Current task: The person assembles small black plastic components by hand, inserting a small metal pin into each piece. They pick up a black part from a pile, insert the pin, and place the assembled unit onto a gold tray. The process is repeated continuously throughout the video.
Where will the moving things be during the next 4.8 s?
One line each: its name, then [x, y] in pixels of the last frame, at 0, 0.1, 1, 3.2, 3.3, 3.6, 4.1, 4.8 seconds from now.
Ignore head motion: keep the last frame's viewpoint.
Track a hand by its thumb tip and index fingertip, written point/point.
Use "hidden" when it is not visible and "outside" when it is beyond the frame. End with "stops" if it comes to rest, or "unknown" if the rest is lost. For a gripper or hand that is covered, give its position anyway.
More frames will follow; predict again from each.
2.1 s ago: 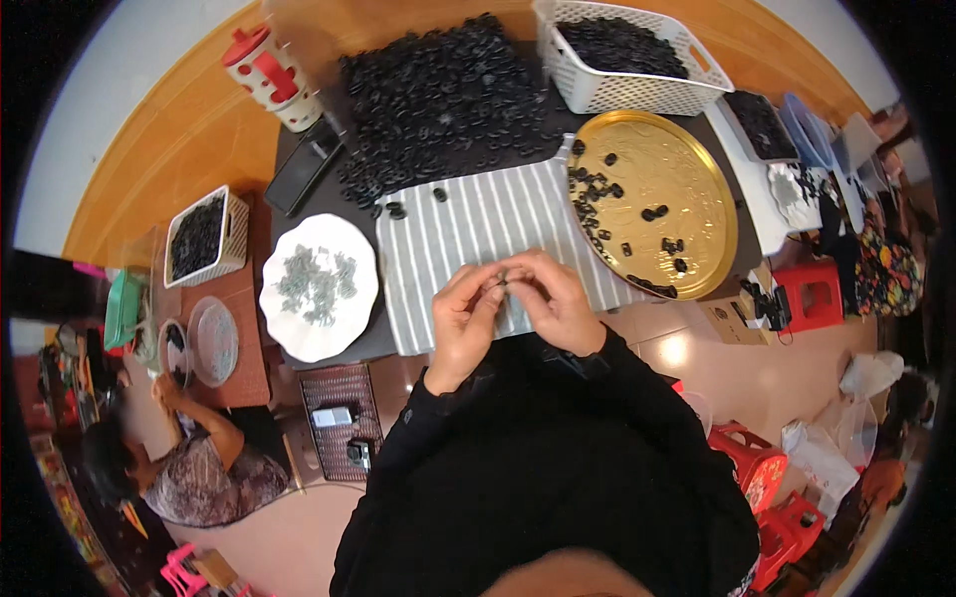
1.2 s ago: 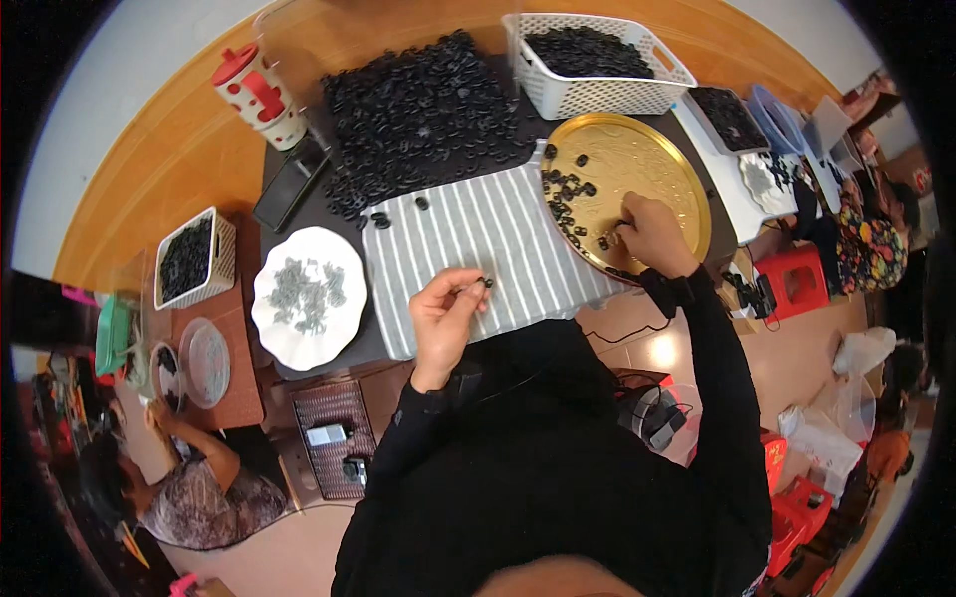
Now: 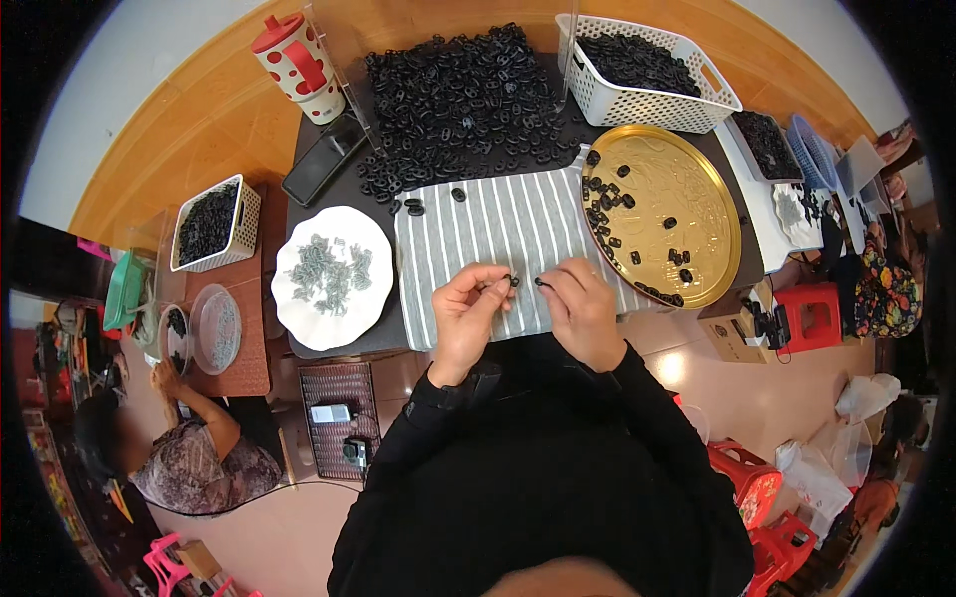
black oval plastic frame: [538, 281] [537, 281] [515, 272] hidden hidden hidden hidden hidden
black oval plastic frame: [669, 222] [669, 222] [669, 222] [669, 222] [669, 222] [669, 222] [681, 223] [584, 284]
left hand: [504, 283]/[509, 270] [504, 283]/[508, 268] [507, 285]/[512, 262] [509, 284]/[507, 255] [508, 283]/[506, 256] [506, 285]/[508, 260] [491, 283]/[490, 260] [473, 274]/[475, 256]
right hand: [548, 290]/[546, 279] [549, 286]/[546, 277] [528, 274]/[520, 266] [680, 113]/[670, 107] [686, 117]/[677, 113] [689, 228]/[688, 215] [669, 234]/[672, 225] [670, 245]/[668, 239]

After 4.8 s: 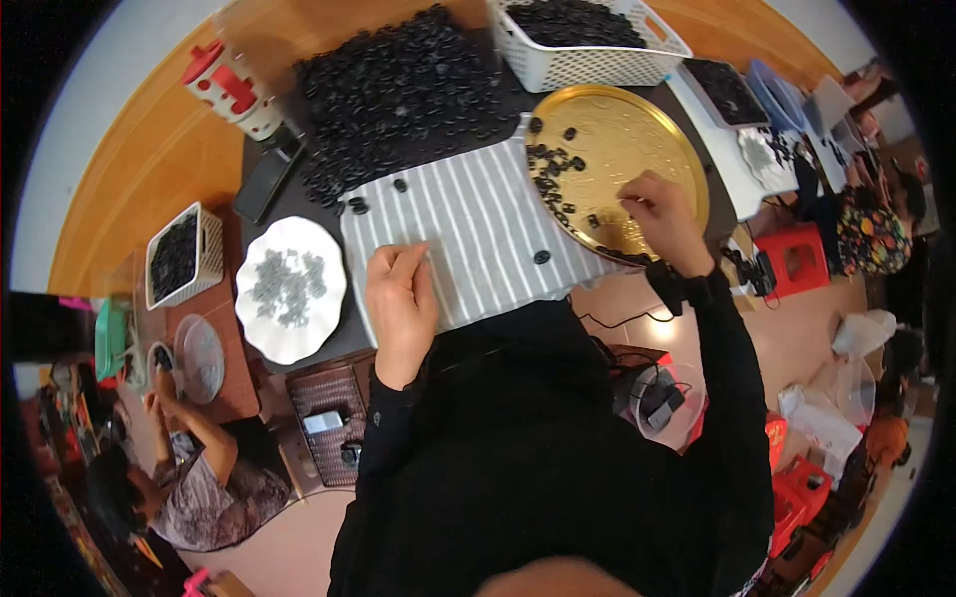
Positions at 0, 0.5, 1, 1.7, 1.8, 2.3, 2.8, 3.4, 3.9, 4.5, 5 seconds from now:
small black plastic insert: [593, 221] [588, 221] [474, 287] [416, 278] [416, 278] [441, 279] [451, 280] [451, 284] [449, 279] [458, 258] [460, 263]
left hand: [424, 264]/[424, 246] [430, 272]/[427, 254] [473, 298]/[470, 273] [416, 284]/[418, 273] [416, 284]/[415, 269] [439, 285]/[433, 258] [445, 285]/[440, 256] [448, 287]/[440, 257] [448, 282]/[439, 257] [448, 264]/[444, 241] [452, 270]/[447, 247]
right hand: [629, 204]/[626, 198] [597, 222]/[595, 213] [493, 282]/[490, 279] [457, 263]/[456, 259] [456, 262]/[455, 258] [453, 263]/[447, 266] [454, 267]/[451, 270] [452, 269]/[453, 277] [457, 268]/[453, 269] [574, 152]/[576, 141] [552, 274]/[545, 264]

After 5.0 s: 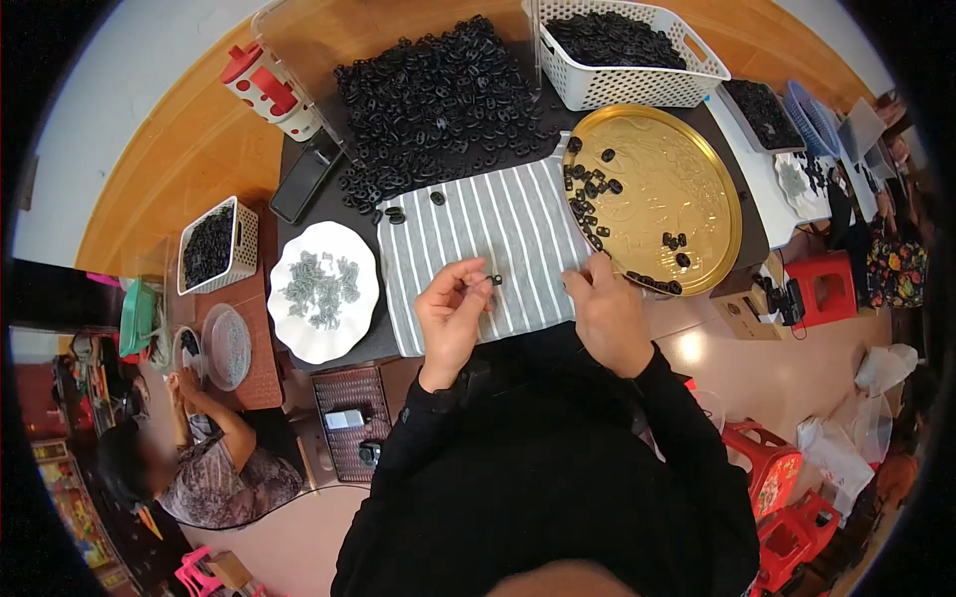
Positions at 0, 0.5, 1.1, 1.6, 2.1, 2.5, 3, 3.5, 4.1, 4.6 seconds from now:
black oval plastic frame: [573, 282] [572, 285] [548, 272] [507, 268] [500, 273] [499, 272] [499, 276] [496, 278] [490, 280] hidden
right hand: [586, 296]/[579, 285] [576, 291]/[581, 283] [554, 278]/[553, 269] [517, 264]/[509, 259] [511, 278]/[503, 263] [506, 287]/[500, 260] [508, 287]/[502, 264] [508, 288]/[500, 266] [503, 287]/[496, 268] [581, 250]/[571, 233]

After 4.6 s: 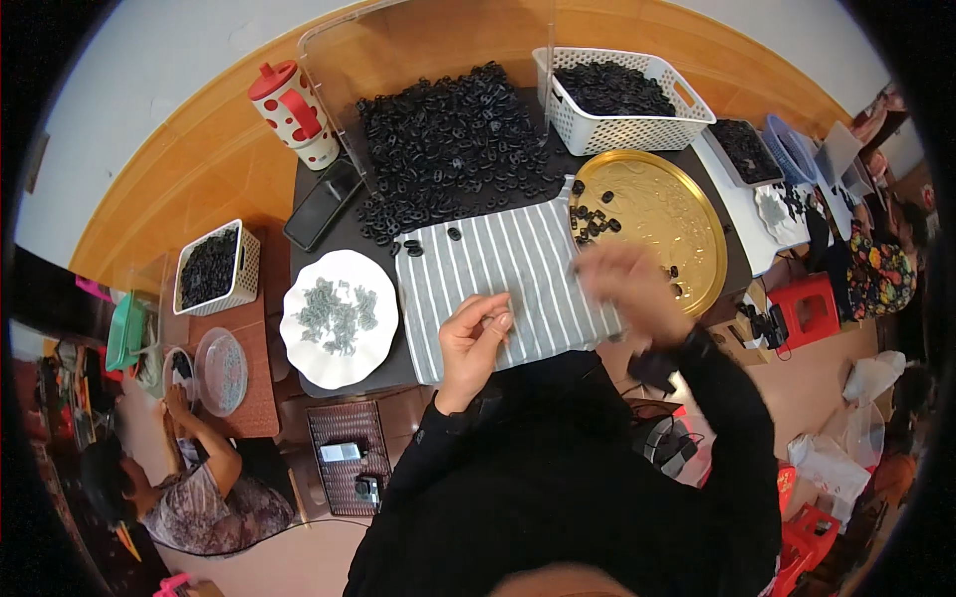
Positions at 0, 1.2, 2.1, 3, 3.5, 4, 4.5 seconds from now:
pinch of small metal pins: hidden hidden hidden [341, 312] [480, 280] [494, 279] [494, 279]
left hand: [509, 316]/[509, 295] [510, 318]/[515, 300] [319, 371]/[295, 362] [317, 373]/[298, 359] [297, 396]/[274, 387] [461, 346]/[461, 333] [511, 327]/[514, 315]
right hand: [588, 282]/[579, 267] [614, 225]/[612, 214] [387, 315]/[358, 296] [361, 321]/[351, 319] [494, 275]/[482, 270] [532, 305]/[523, 296] [621, 269]/[623, 265]

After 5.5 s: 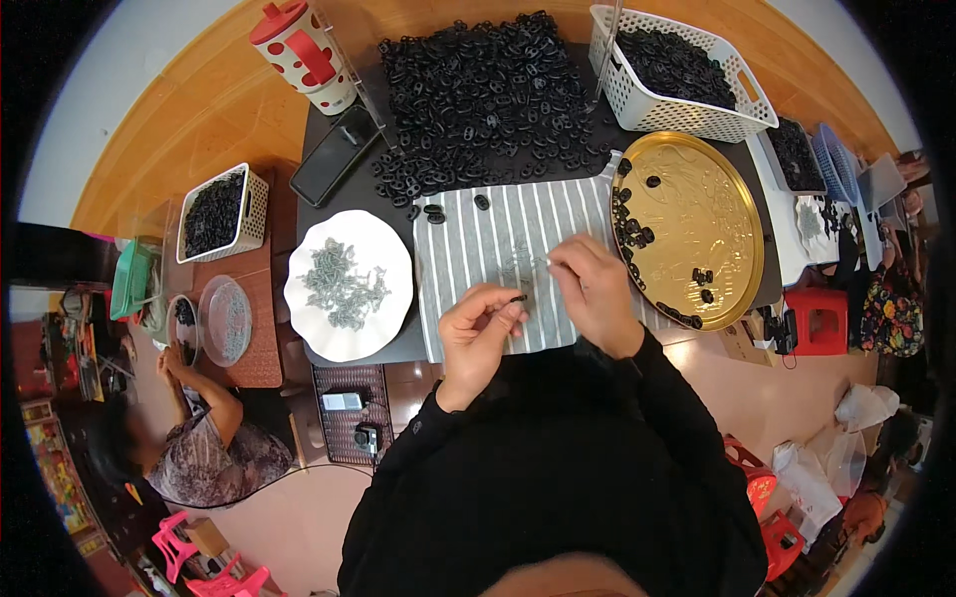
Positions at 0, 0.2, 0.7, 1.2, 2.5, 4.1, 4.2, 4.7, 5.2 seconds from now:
right hand: [557, 273]/[554, 266] [552, 270]/[545, 261] [553, 267]/[549, 259] [564, 275]/[562, 274] [639, 304]/[640, 292] [596, 283]/[591, 273] [605, 282]/[602, 269] [581, 290]/[578, 278] [588, 299]/[584, 292]

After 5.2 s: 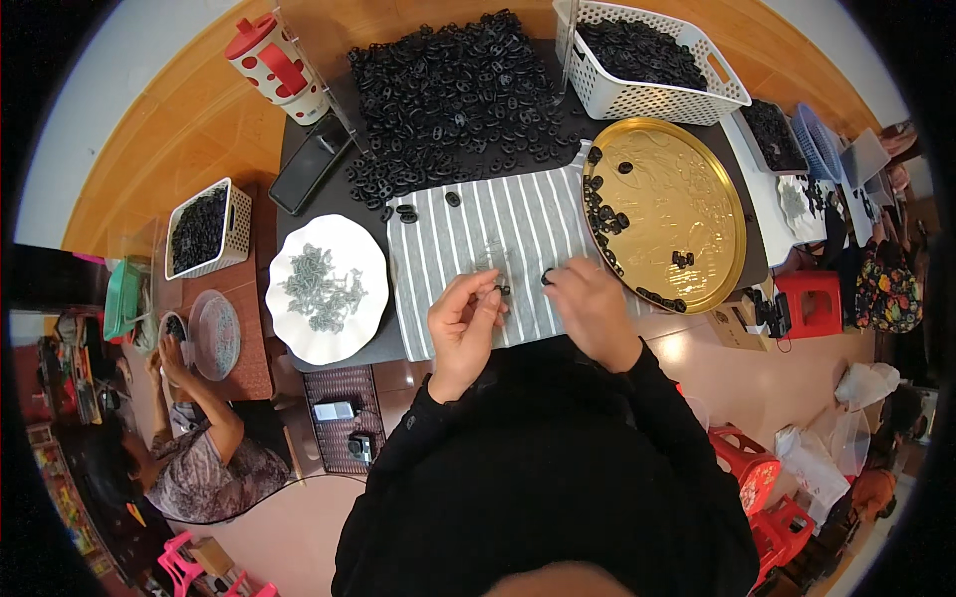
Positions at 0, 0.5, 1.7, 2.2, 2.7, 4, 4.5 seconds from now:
black oval plastic frame: [547, 278] [548, 289] [501, 282] [504, 281] [504, 284] hidden hidden
right hand: [566, 288]/[561, 281] [557, 290]/[555, 281] [515, 284]/[510, 279] [511, 296]/[507, 276] [512, 299]/[505, 274] [607, 241]/[600, 223] [641, 187]/[639, 175]

